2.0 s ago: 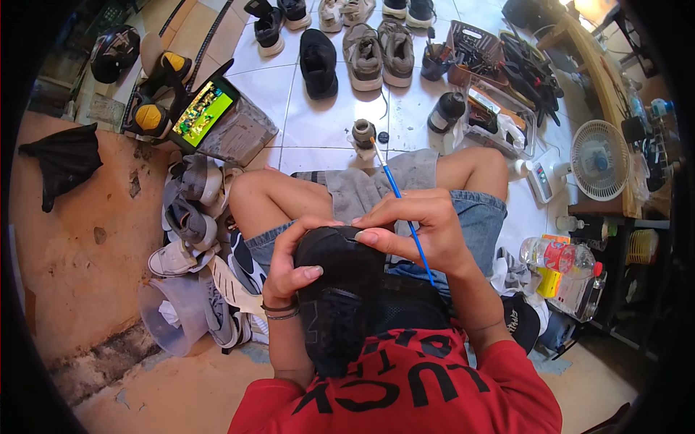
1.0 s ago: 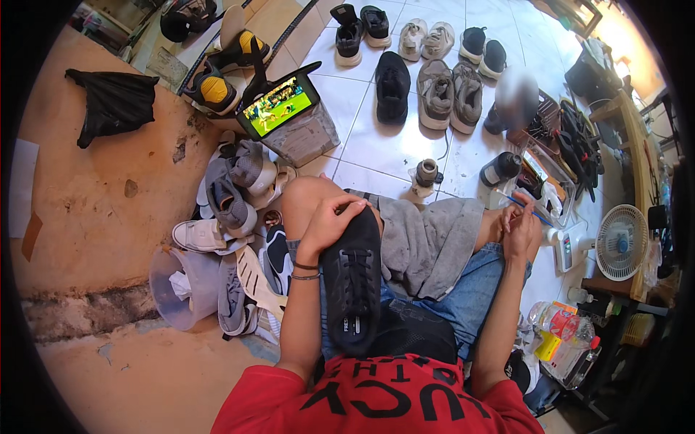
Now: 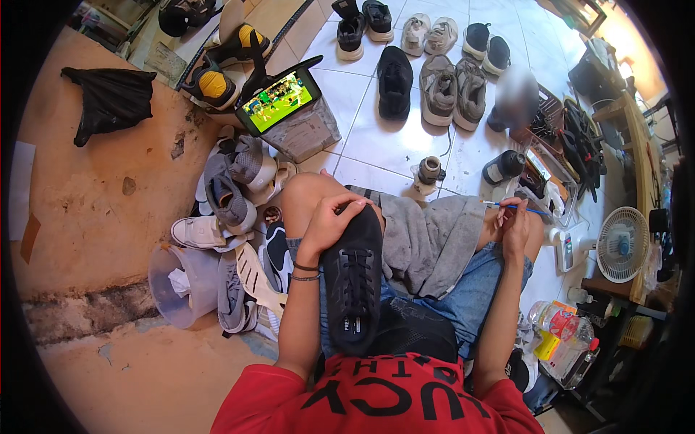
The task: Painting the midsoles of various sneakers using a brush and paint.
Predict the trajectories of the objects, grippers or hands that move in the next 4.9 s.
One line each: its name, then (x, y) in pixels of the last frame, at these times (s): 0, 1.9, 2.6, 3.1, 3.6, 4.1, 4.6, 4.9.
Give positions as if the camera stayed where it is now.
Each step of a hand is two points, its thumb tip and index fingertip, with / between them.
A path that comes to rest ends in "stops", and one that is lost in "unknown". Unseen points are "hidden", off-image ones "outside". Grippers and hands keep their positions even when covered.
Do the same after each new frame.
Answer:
black sneaker with N logo: (353, 278) (353, 279) (354, 268) (350, 264) (340, 295) (342, 280) (344, 289) (367, 258)
blue-handled paintbrush: (513, 207) (510, 205) (466, 158) (457, 161) (472, 157) (509, 169) (460, 250) (453, 241)
left hand: (361, 203)/(367, 205) (362, 202)/(367, 204) (359, 209)/(367, 210) (357, 215)/(370, 211) (343, 227)/(365, 236) (293, 224)/(319, 211) (295, 244)/(322, 231) (309, 200)/(333, 201)
right hand: (527, 201)/(502, 205) (512, 197)/(502, 200) (463, 148)/(457, 159) (447, 157)/(441, 142) (473, 152)/(463, 150) (505, 164)/(499, 158) (443, 249)/(453, 234) (435, 246)/(438, 232)

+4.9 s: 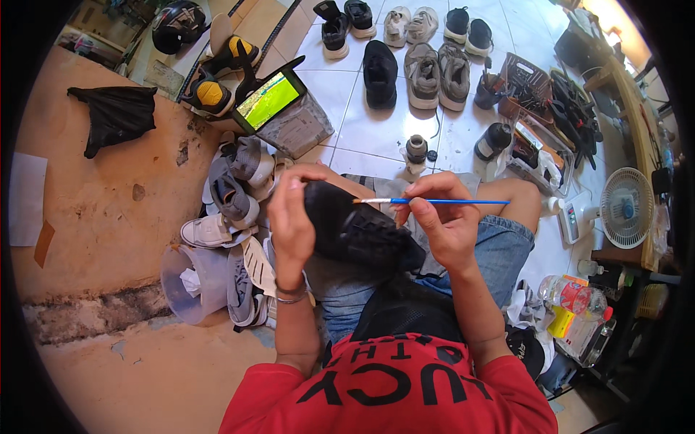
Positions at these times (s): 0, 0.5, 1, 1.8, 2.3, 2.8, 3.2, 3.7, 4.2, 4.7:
black sneaker with N logo: (356, 231) (377, 236) (371, 232) (367, 227) (373, 227) (373, 229) (370, 229) (373, 229) (379, 232) (373, 225)
blue-handled paintbrush: (430, 201) (436, 193) (411, 191) (410, 191) (413, 187) (415, 185) (417, 198) (418, 184) (420, 183) (413, 178)
left hand: (297, 180)/(320, 181) (347, 200)/(346, 186) (331, 201)/(343, 186) (335, 201)/(347, 187) (340, 199)/(350, 187) (346, 201)/(350, 188) (344, 197)/(353, 188) (342, 194)/(354, 188) (350, 197)/(356, 189) (344, 190)/(354, 183)
right hand: (412, 206)/(415, 194) (424, 190)/(418, 190) (395, 189)/(391, 191) (380, 193)/(379, 197) (383, 189)/(386, 192) (383, 187)/(386, 192) (379, 195)/(383, 199) (382, 187)/(386, 189) (388, 185)/(391, 187) (387, 177)/(388, 183)

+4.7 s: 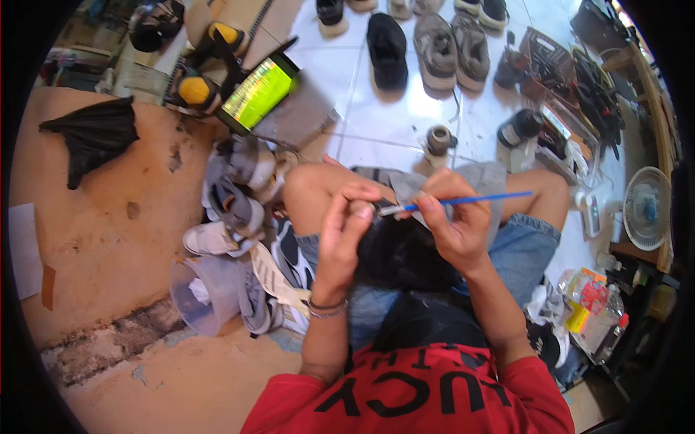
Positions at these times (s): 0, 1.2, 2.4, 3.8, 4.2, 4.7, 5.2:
black sneaker with N logo: (402, 250) (403, 256) (436, 308) (443, 283) (436, 280) (439, 268) (432, 271)
blue-handled paintbrush: (451, 202) (450, 212) (503, 232) (539, 252) (513, 237) (512, 230) (502, 249)
left hand: (367, 211)/(377, 200) (360, 206)/(374, 198) (330, 321)/(347, 254) (340, 266)/(325, 233) (405, 287)/(389, 252) (413, 274)/(395, 239) (399, 274)/(389, 246)
right hand: (419, 200)/(421, 207) (412, 215)/(412, 212) (519, 231)/(497, 227) (550, 256)/(525, 245) (524, 233)/(498, 233) (518, 224)/(495, 224) (515, 279)/(495, 268)

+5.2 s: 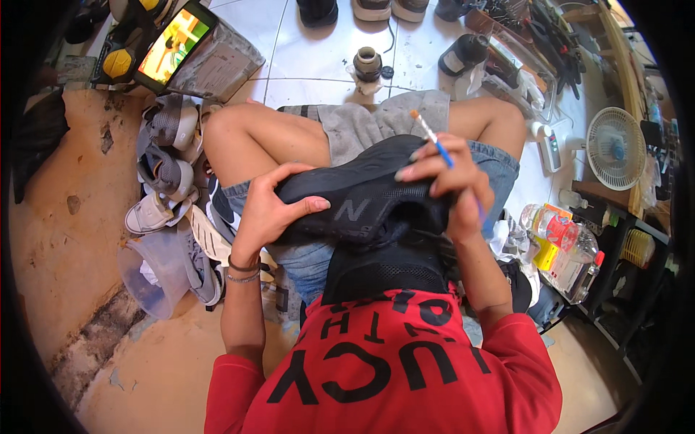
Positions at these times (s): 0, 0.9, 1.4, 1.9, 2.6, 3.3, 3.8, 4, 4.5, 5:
black sneaker with N logo: (364, 195) (384, 255) (370, 254) (392, 265) (307, 249) (322, 248) (281, 177) (287, 173) (286, 163) (292, 174)
blue-handled paintbrush: (447, 158) (459, 259) (452, 216) (513, 253) (418, 199) (436, 207) (452, 43) (431, 38) (391, 48) (448, 34)
left hand: (328, 206)/(314, 176) (379, 280)/(370, 221) (379, 268)/(371, 221) (375, 300)/(373, 236) (164, 219)/(230, 152) (206, 210)/(275, 155) (210, 192)/(238, 124) (214, 178)/(252, 122) (220, 183)/(261, 118) (285, 233)/(250, 131)
right hand: (470, 193)/(442, 184) (452, 338)/(457, 284) (441, 276)/(441, 248) (519, 346)/(486, 295) (362, 325)/(351, 217) (378, 330)/(367, 248) (448, 29)/(421, 40) (401, 27)/(411, 41) (373, 39)/(368, 39) (462, 23)/(430, 32)

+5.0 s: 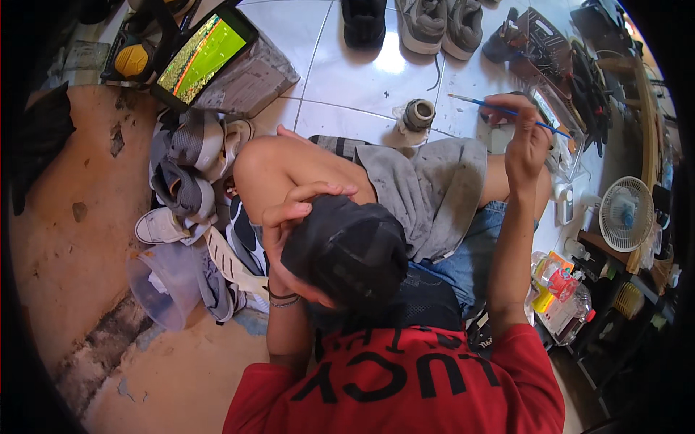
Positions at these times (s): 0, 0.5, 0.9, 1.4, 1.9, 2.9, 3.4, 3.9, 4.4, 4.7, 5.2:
black sneaker with N logo: (345, 255) (344, 246) (355, 250) (357, 251) (360, 252) (361, 254) (362, 254) (363, 255) (362, 256) (367, 258) (360, 257)
blue-handled paintbrush: (510, 112) (516, 117) (455, 223) (456, 235) (474, 224) (477, 232) (471, 228) (455, 181) (450, 245) (481, 215) (476, 248)
left hand: (333, 307)/(301, 202) (367, 291)/(353, 244) (372, 292)/(376, 259) (375, 295)/(381, 264) (377, 298)/(385, 264) (378, 304)/(388, 269) unknown
right hand: (530, 109)/(491, 100) (498, 111)/(494, 106) (421, 227)/(433, 205) (395, 238)/(407, 225) (392, 237)/(402, 225) (396, 224)/(401, 219) (385, 227)/(389, 220) (407, 195)/(405, 196) (383, 240)/(388, 235) (394, 242)/(401, 237) (388, 236)/(396, 232)

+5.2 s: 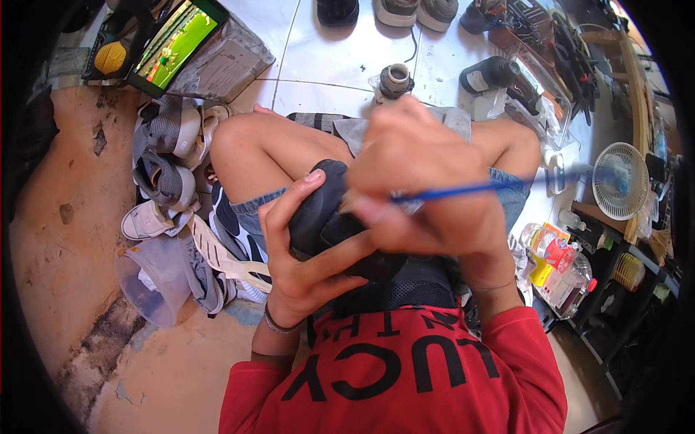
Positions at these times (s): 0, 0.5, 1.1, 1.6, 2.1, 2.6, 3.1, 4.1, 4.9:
black sneaker with N logo: (339, 222) (321, 221) (346, 222) (319, 222) (340, 225) (349, 223) (378, 238) (387, 237) (369, 235)
blue-handled paintbrush: (462, 190) (444, 225) (455, 156) (436, 233) (448, 135) (386, 169) (403, 209) (407, 223) (540, 130)
left hand: (365, 278)/(370, 238) (363, 275)/(362, 236) (368, 275)/(364, 237) (365, 276)/(355, 235) (366, 277)/(355, 233) (370, 279)/(376, 240) (388, 280)/(413, 255) (398, 270)/(427, 266) (382, 285)/(347, 251)
right hand: (360, 184)/(368, 178) (333, 232)/(338, 218) (364, 190)/(371, 175) (336, 223)/(341, 209) (359, 190)/(363, 171) (384, 179)/(387, 155) (408, 214)/(429, 191) (424, 220)/(438, 185) (522, 139)/(510, 118)

